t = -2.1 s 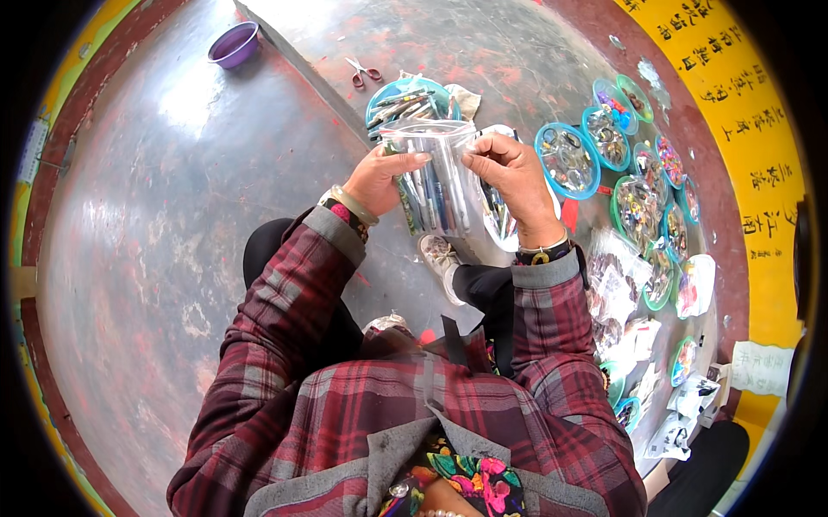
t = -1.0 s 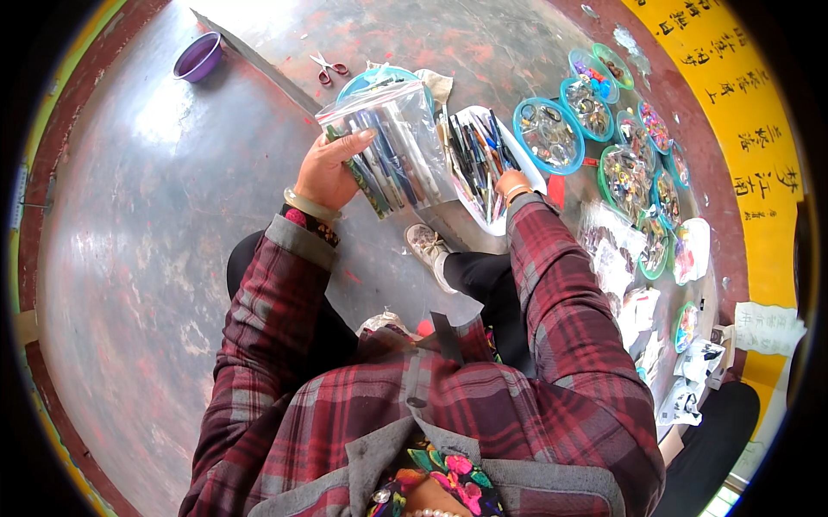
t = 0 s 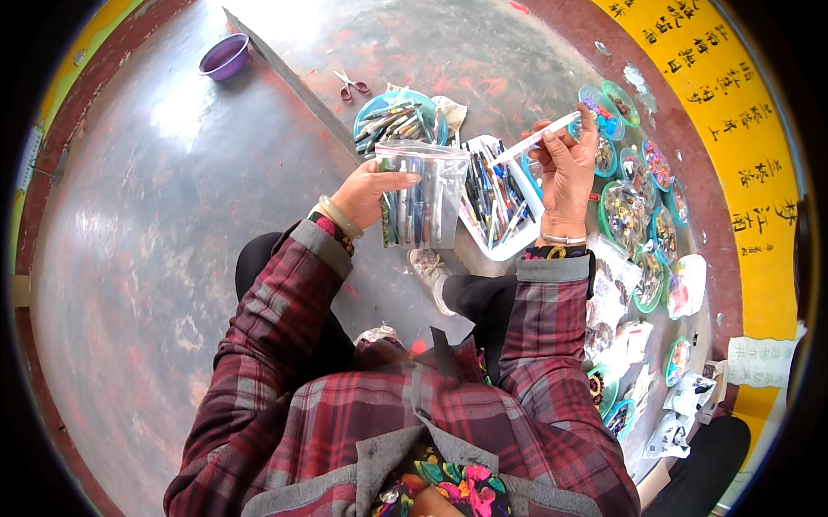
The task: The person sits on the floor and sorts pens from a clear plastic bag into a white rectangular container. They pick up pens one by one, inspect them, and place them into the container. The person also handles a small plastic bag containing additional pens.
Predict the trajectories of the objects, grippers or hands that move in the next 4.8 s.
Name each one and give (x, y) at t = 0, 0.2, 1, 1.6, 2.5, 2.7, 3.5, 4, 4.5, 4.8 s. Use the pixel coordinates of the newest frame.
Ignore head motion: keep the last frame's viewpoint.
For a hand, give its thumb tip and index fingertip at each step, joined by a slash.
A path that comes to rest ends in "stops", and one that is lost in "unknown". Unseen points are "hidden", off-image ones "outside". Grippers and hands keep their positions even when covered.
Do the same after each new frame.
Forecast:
clear zip bag of pens: (422, 194) (425, 203) (424, 207) (423, 194) (412, 180) (414, 178) (427, 181) (418, 180) (400, 162) (403, 166)
white and pink pen: (536, 138) (528, 137) (486, 146) (451, 181) (443, 184) hidden hidden hidden (433, 176) (435, 181)
left hand: (414, 177)/(425, 159) (421, 187)/(432, 170) (424, 192)/(435, 181) (419, 179)/(430, 163) (403, 167)/(413, 142) (403, 169)/(413, 141) (429, 188)/(438, 151) (404, 169)/(417, 142) (381, 146)/(397, 124) (384, 153)/(399, 131)
right hand: (549, 132)/(577, 107) (550, 130)/(574, 105) (490, 141)/(508, 100) (465, 147)/(464, 123) (458, 155)/(453, 142) (459, 153)/(457, 144) (483, 140)/(472, 139) (467, 148)/(459, 145) (518, 175)/(513, 170) (497, 235)/(498, 230)

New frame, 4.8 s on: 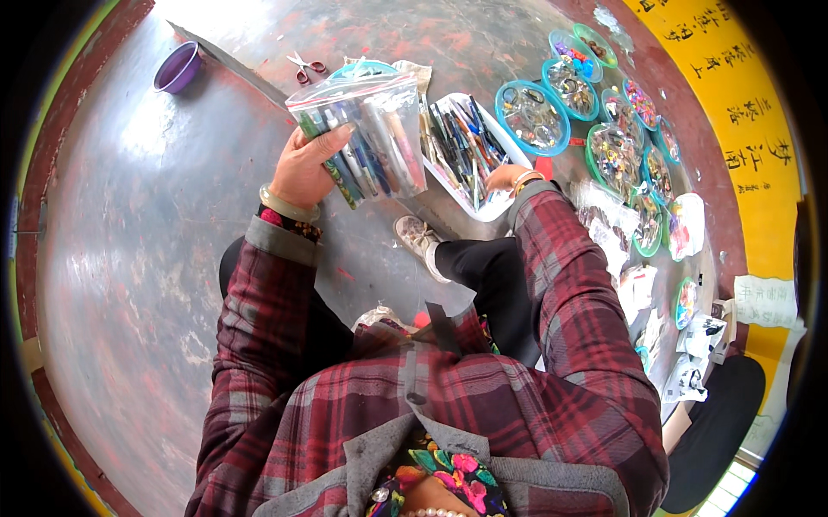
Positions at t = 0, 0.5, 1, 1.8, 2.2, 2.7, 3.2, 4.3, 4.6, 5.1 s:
clear zip bag of pens: (364, 138) (357, 147) (367, 145) (394, 164) (394, 165) (392, 163) (385, 160) (378, 162) (381, 159) (375, 151)
thick multicolor pen: hidden hidden (496, 138) (473, 92) (452, 108) (430, 129) (412, 158) (410, 163) (411, 160) (413, 154)
left hand: (339, 128)/(353, 102) (338, 135)/(349, 111) (353, 133)/(364, 112) (388, 162)/(400, 142) (390, 162)/(402, 142) (387, 156)/(401, 140) (381, 150)/(392, 130) (367, 162)/(383, 138) unknown
right hand: (488, 193)/(488, 188) (482, 164)/(485, 167) (496, 138)/(499, 137) (478, 87)/(493, 34) (454, 94)/(458, 57) (434, 104)/(440, 89) (418, 115)/(430, 97) (444, 129)/(447, 138) (447, 136)/(450, 145) (425, 122)/(403, 106)

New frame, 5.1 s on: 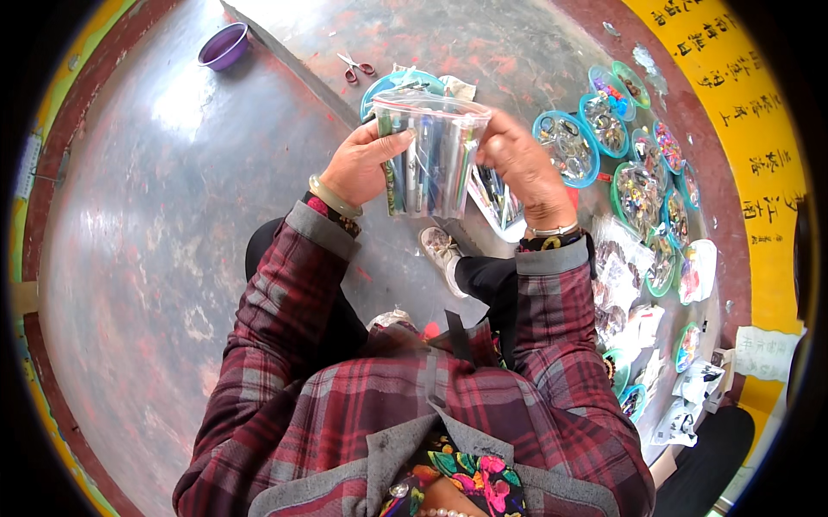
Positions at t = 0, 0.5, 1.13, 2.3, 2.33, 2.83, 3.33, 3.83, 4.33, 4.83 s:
clear zip bag of pens: (430, 156) (431, 148) (413, 148) (426, 148) (427, 148) (419, 144) (426, 146) (455, 187) (456, 195) (459, 195)
light teal pen: hidden hidden hidden (531, 119) (534, 118) (407, 135) (416, 129) (557, 114) (526, 120) (506, 126)
left hand: (404, 131)/(422, 119) (414, 142)/(425, 117) (405, 145)/(419, 126) (416, 144)/(430, 130) (417, 145)/(430, 131) (412, 137)/(423, 125) (419, 140)/(430, 131) (452, 189)/(465, 174) (456, 195)/(468, 184) (452, 168)/(464, 189)
right hand: (483, 138)/(462, 120) (455, 142)/(447, 124) (471, 131)/(458, 120) (565, 104)/(561, 102) (569, 103)/(565, 101) (463, 139)/(469, 128) (450, 156)/(447, 137) (545, 125)/(591, 84) (540, 109)/(567, 91) (521, 113)/(545, 90)

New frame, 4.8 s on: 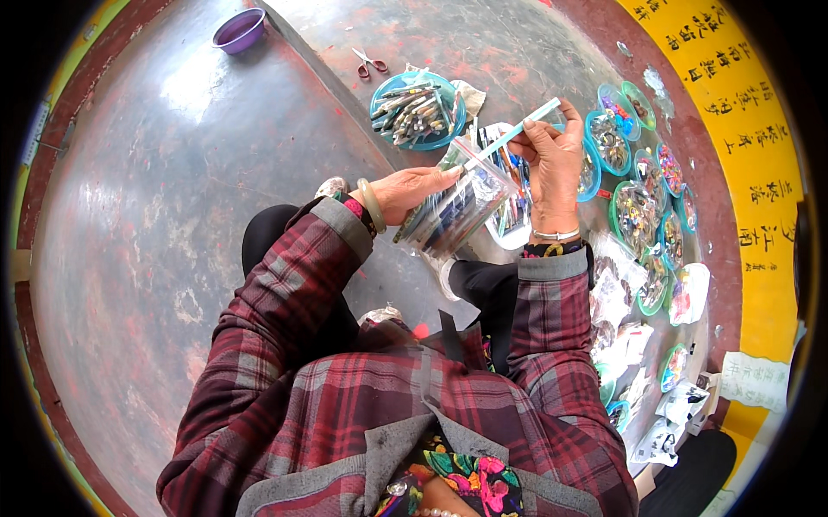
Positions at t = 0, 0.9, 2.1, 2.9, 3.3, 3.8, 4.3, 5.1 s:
clear zip bag of pens: (459, 196) (449, 187) (433, 153) (437, 155) (448, 177) (449, 181) (449, 176) (442, 173)
light teal pen: (512, 133) (452, 170) hidden hidden hidden hidden hidden hidden
dark blue pen: hidden hidden (511, 160) (550, 107) (549, 126) (516, 132) (465, 160) (453, 174)
left hand: (456, 169)/(465, 191) (443, 149)/(462, 168) (428, 143)/(439, 135) (434, 145)/(447, 137) (449, 171)/(461, 160) (453, 174)/(465, 165) (445, 160)/(458, 156) (448, 166)/(460, 152)
right hand: (528, 122)/(553, 102) (475, 130)/(471, 133) (515, 178)/(523, 181) (587, 127)/(586, 126) (598, 114)/(598, 104) (547, 108)/(548, 98) (482, 122)/(489, 113) (476, 127)/(475, 123)

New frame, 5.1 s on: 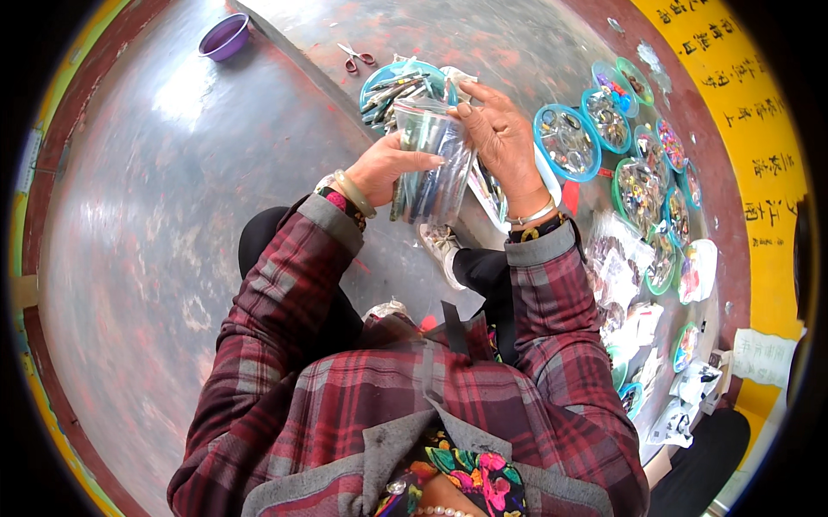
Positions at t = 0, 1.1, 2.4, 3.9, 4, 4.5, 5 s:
clear zip bag of pens: (432, 162) (411, 135) (423, 146) (440, 175) (440, 174) (441, 176) (433, 163)
pale mint pen: hidden hidden hidden (499, 116) (492, 120) (483, 131) (448, 160)
left hand: (438, 154)/(449, 138) (410, 127)/(418, 109) (426, 145)/(435, 122) (449, 177)/(458, 161) (448, 174)/(457, 157) (447, 164)/(457, 154) (436, 144)/(447, 136)
right hand: (463, 111)/(462, 107) (508, 162)/(512, 163) (460, 147)/(461, 142) (514, 93)/(523, 71) (505, 95)/(513, 74) (494, 102)/(507, 84) (458, 117)/(460, 110)

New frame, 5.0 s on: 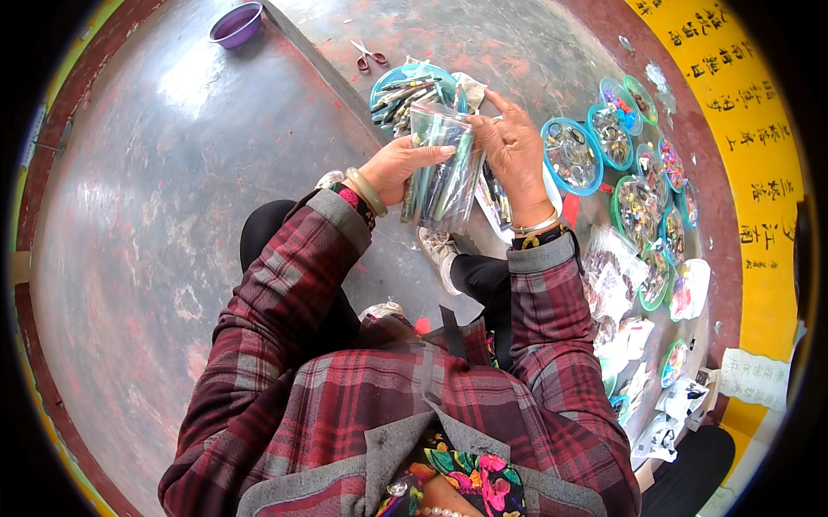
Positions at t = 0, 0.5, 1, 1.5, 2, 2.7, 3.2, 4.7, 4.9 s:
clear zip bag of pens: (442, 167) (431, 148) (420, 132) (420, 138) (426, 140) (444, 159) (457, 191) (452, 198) (450, 196)
slim white pen: hidden hidden hidden hidden (510, 113) (529, 124) (544, 133) (460, 147) (454, 152)
left hand: (448, 148)/(458, 142) (438, 136)/(447, 123) (421, 121)/(429, 107) (428, 125)/(437, 112) (429, 127)/(438, 112) (446, 155)/(458, 140) (461, 189)/(473, 170) (467, 182)/(476, 166) (465, 178)/(474, 162)
right hand: (472, 123)/(474, 117) (523, 112)/(521, 98) (487, 181)/(492, 180) (494, 162)/(497, 164) (550, 113)/(548, 113) (465, 162)/(459, 136) (551, 128)/(571, 103) (467, 141)/(463, 131) (458, 150)/(458, 133)

